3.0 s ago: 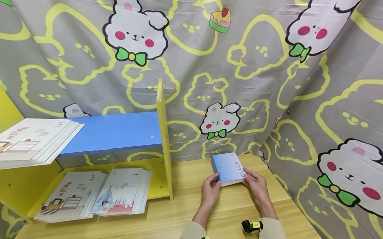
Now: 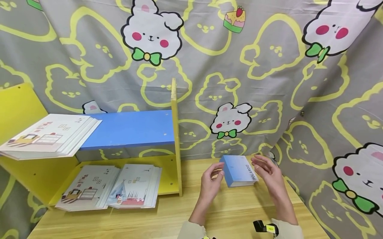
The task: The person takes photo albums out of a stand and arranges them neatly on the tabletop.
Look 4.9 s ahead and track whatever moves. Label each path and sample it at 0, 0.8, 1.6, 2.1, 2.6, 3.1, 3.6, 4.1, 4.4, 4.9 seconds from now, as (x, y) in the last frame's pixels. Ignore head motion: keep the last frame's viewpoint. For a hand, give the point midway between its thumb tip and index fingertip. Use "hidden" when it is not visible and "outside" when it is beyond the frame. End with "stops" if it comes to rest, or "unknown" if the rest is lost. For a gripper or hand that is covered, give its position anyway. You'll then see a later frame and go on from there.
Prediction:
left hand: (225, 169) (226, 166) (222, 162) (219, 161) (214, 164) (209, 166) (205, 167) (198, 171) (194, 172) (188, 175)
right hand: (256, 162) (259, 158) (259, 157) (255, 158) (248, 159) (243, 160) (237, 162) (230, 164) (224, 167) (214, 171)

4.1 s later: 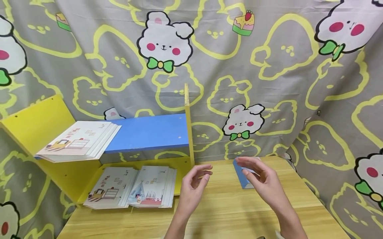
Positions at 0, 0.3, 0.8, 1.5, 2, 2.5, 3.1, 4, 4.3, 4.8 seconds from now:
left hand: (211, 172) (208, 172) (201, 175) (189, 181) (176, 181) (166, 180) (153, 178) (131, 179) (122, 179) (108, 179)
right hand: (242, 165) (237, 167) (227, 171) (211, 181) (204, 182) (200, 180) (191, 176) (180, 172) (176, 171) (169, 170)

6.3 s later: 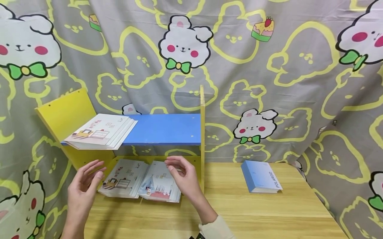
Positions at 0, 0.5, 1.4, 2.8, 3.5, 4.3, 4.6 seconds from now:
left hand: (97, 167) (90, 165) (81, 159) (70, 152) (71, 144) (72, 138) (74, 137)
right hand: (166, 164) (160, 163) (149, 160) (127, 153) (116, 149) (115, 142) (114, 142)

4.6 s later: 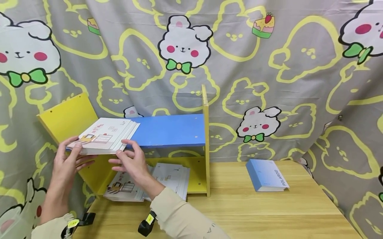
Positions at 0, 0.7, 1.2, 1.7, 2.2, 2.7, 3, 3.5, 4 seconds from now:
white album with room illustration: (104, 135) (104, 135) (105, 137) (103, 138) (103, 138) (104, 141) (106, 141) (107, 144) (109, 146)
left hand: (76, 142) (77, 140) (77, 143) (76, 148) (76, 151) (79, 156) (82, 159) (82, 163) (85, 165)
right hand: (117, 146) (117, 146) (120, 149) (120, 151) (119, 152) (123, 154) (126, 155) (129, 158) (132, 161)

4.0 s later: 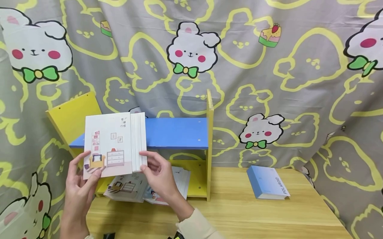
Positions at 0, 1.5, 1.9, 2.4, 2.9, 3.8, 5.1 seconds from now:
white album with room illustration: (116, 144) (132, 156) (141, 157) (149, 160) (158, 160) (169, 158) (181, 155)
left hand: (91, 162) (109, 174) (117, 175) (126, 177) (135, 178) (147, 174) (160, 171)
right hand: (138, 160) (159, 175) (168, 177) (176, 180) (185, 181) (196, 178) (209, 174)

